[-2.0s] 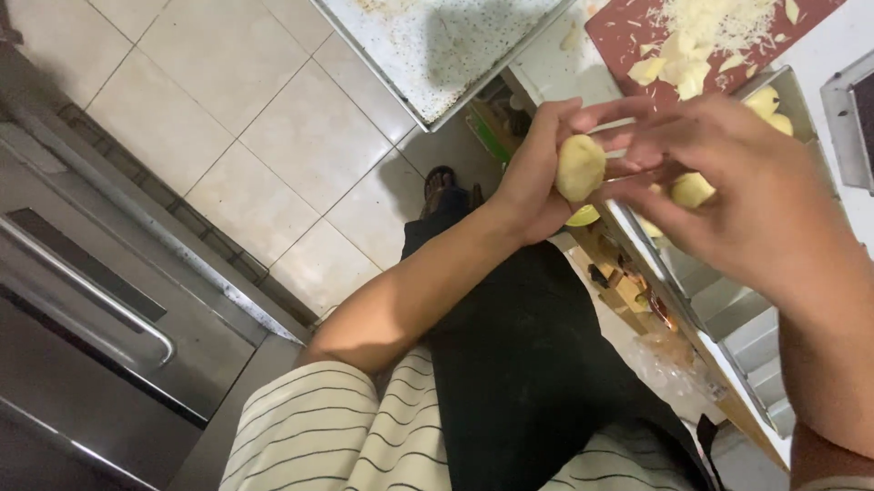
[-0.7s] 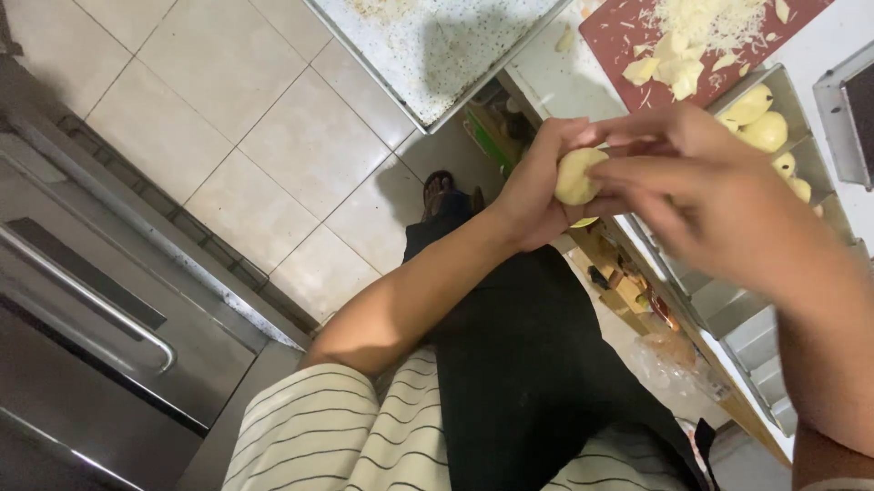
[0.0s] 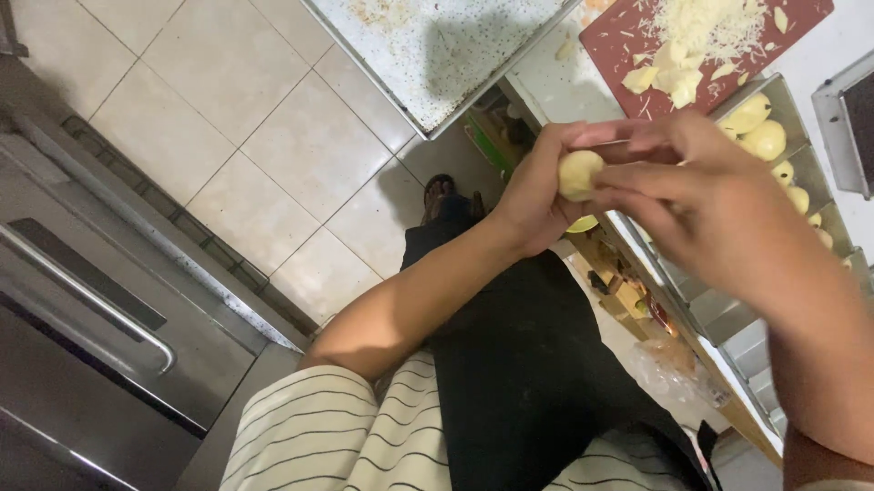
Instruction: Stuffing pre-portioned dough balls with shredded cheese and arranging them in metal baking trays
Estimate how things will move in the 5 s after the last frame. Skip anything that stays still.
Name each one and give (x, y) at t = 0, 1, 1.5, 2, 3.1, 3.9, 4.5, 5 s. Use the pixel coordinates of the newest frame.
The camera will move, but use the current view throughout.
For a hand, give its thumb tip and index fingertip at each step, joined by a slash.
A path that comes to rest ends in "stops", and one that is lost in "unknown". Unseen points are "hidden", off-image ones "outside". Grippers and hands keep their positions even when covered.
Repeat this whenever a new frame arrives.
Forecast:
left hand: (593, 126)/(626, 145) (583, 129)/(629, 145) (596, 137)/(641, 145) (591, 123)/(650, 123) (578, 132)/(613, 151) (583, 127)/(630, 142) (587, 128)/(628, 131) (591, 119)/(635, 150)
right hand: (606, 205)/(595, 179) (622, 177)/(605, 187) (617, 217)/(615, 183) (601, 186)/(602, 169) (620, 160)/(609, 157) (634, 185)/(628, 159) (621, 185)/(612, 160) (623, 188)/(618, 174)

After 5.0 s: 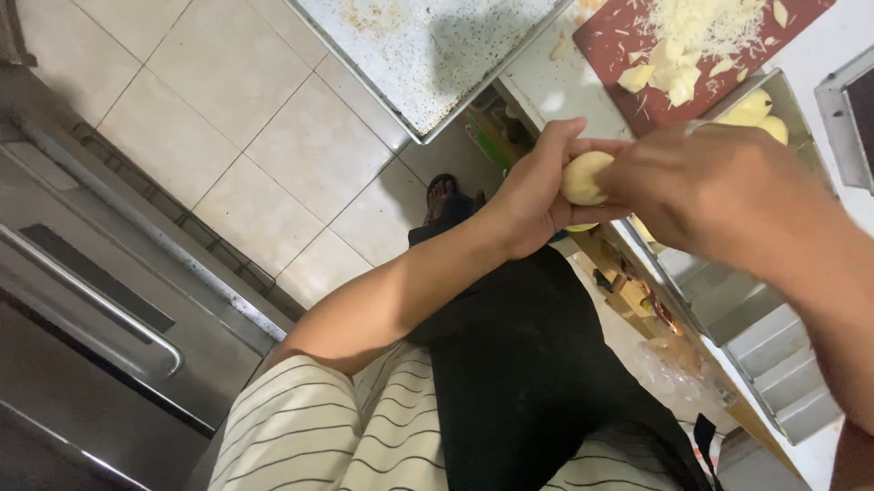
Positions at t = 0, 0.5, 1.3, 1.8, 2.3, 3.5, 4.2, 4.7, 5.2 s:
pale yellow dough ball: (587, 179) (591, 180) (587, 174) (591, 180) (589, 181) (595, 173) (667, 227) (769, 377) (819, 432)
left hand: (583, 121)/(630, 151) (586, 127)/(624, 150) (579, 132)/(614, 149) (583, 132)/(633, 159) (588, 136)/(626, 157) (581, 126)/(641, 144) (729, 232)/(732, 184) (749, 309)/(758, 295) (798, 310)/(774, 296)
right hand: (616, 192)/(611, 177) (616, 204)/(612, 171) (592, 198)/(583, 165) (641, 201)/(610, 184) (614, 192)/(609, 192) (628, 201)/(614, 187) (663, 242)/(680, 210) (781, 395)/(791, 380) (824, 449)/(828, 434)

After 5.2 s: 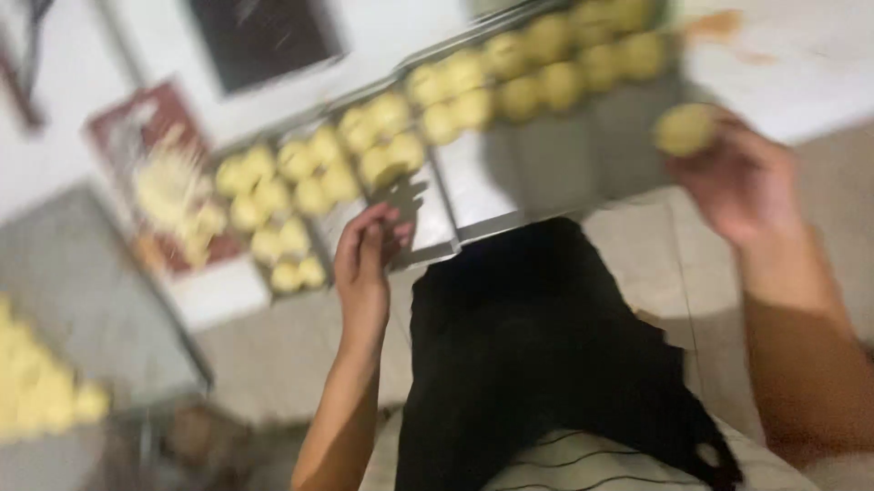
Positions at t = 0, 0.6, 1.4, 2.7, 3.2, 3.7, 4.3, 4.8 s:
pale yellow dough ball: (686, 130) (549, 172) (368, 255) (333, 224) stops
left hand: (367, 230)/(381, 214) (281, 306)/(291, 291) (231, 324)/(237, 310) (205, 337)/(212, 316) (196, 342)/(201, 324) (196, 345)/(202, 325) (202, 344)/(208, 326) (201, 361)/(202, 345)
right hand: (711, 136)/(703, 114) (570, 166)/(561, 154) (375, 244)/(367, 234) (355, 232)/(351, 202) (349, 229)/(345, 228) (349, 232)/(353, 221) (335, 223)/(336, 228) (351, 228)/(344, 226)

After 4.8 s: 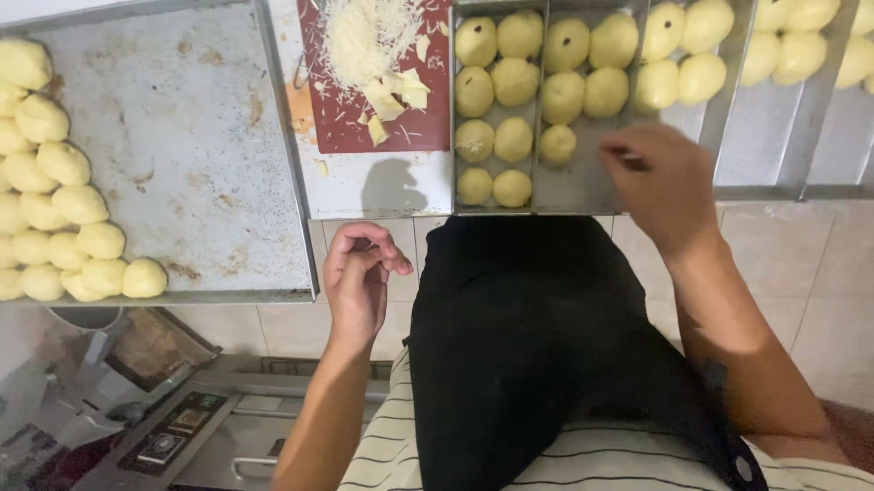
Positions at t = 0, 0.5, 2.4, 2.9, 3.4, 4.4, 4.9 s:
left hand: (378, 253)/(384, 235) (610, 330)/(638, 288) (321, 387)/(326, 377) (319, 387)/(325, 374) (326, 384)/(330, 373) (329, 391)/(335, 379) (340, 397)/(344, 387)
right hand: (592, 152)/(589, 147) (763, 194)/(683, 182) (412, 25)/(412, 29) unknown

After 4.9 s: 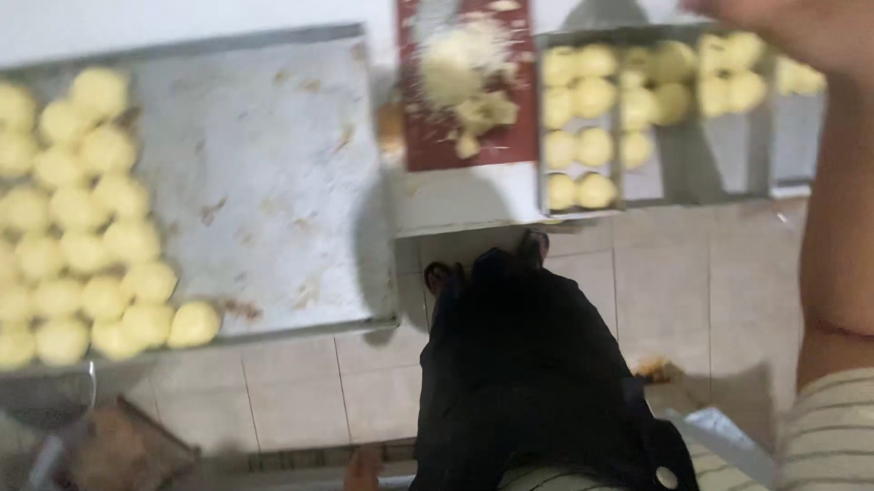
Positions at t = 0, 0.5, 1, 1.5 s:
left hand: (363, 470)/(365, 458) (334, 467)/(345, 460) (356, 443)/(360, 447) (361, 452)/(366, 459)

